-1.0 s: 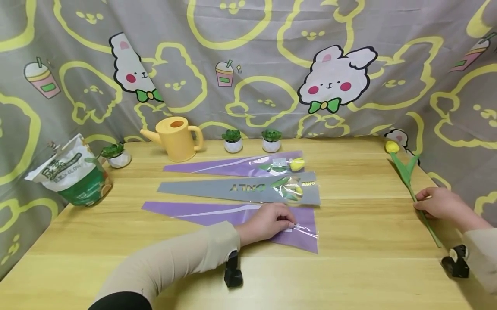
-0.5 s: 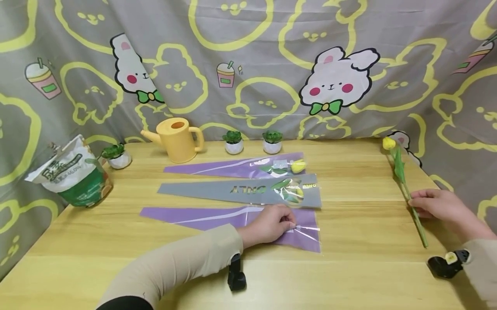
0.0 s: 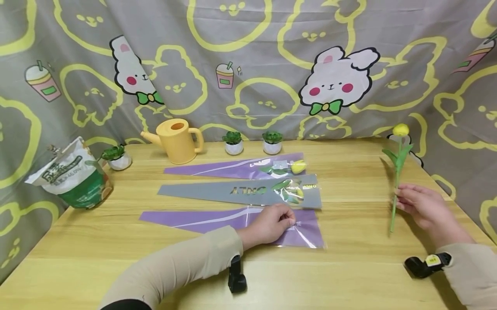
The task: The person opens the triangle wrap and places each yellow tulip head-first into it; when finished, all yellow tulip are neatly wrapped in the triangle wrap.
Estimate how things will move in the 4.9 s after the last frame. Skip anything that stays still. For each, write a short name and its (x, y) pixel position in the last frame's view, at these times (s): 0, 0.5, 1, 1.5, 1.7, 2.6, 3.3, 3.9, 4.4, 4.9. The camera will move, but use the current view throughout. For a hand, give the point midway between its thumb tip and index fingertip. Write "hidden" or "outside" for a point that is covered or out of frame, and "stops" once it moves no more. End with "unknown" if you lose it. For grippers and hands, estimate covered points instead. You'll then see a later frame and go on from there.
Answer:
yellow tulip: (398, 176) (389, 167) (370, 168) (370, 170) (369, 172) stops

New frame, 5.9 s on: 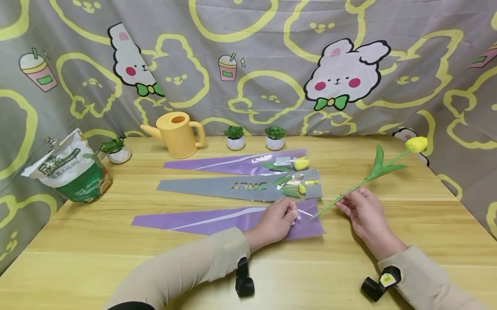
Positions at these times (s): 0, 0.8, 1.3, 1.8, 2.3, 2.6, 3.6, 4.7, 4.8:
yellow tulip: (370, 177) (354, 187) (349, 188) (353, 185) (351, 189) (345, 193) (346, 202) (340, 206) (337, 207)
right hand: (350, 195) (326, 203) (320, 206) (334, 195) (331, 197) (324, 202) (368, 194) (365, 200) (361, 201)

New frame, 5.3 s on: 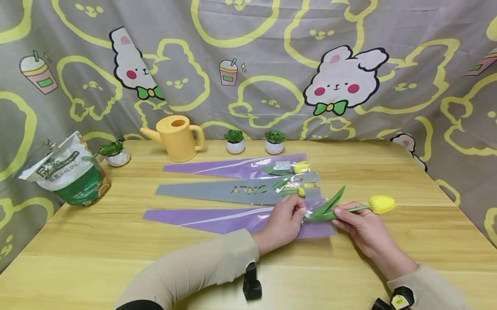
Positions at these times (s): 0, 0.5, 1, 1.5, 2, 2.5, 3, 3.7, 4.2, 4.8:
yellow tulip: (315, 217) (312, 220) (312, 221) (314, 224) (313, 225) (304, 226) (304, 225) (303, 224) (303, 224) (304, 219)
right hand: (339, 211) (340, 210) (365, 205) (376, 216) (376, 216) (361, 217) (355, 219) (349, 219) (346, 219) (353, 214)

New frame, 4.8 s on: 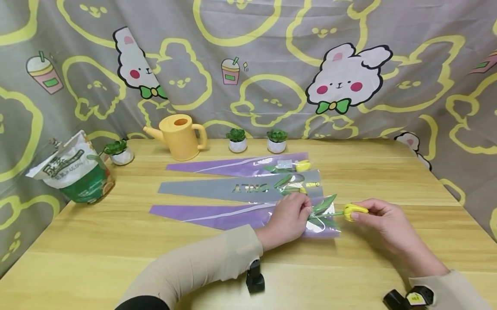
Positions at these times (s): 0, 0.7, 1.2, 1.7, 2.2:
yellow tulip: (306, 218) (302, 218) (306, 214) (292, 214) hidden
right hand: (354, 213) (351, 214) (354, 211) (341, 213) unknown

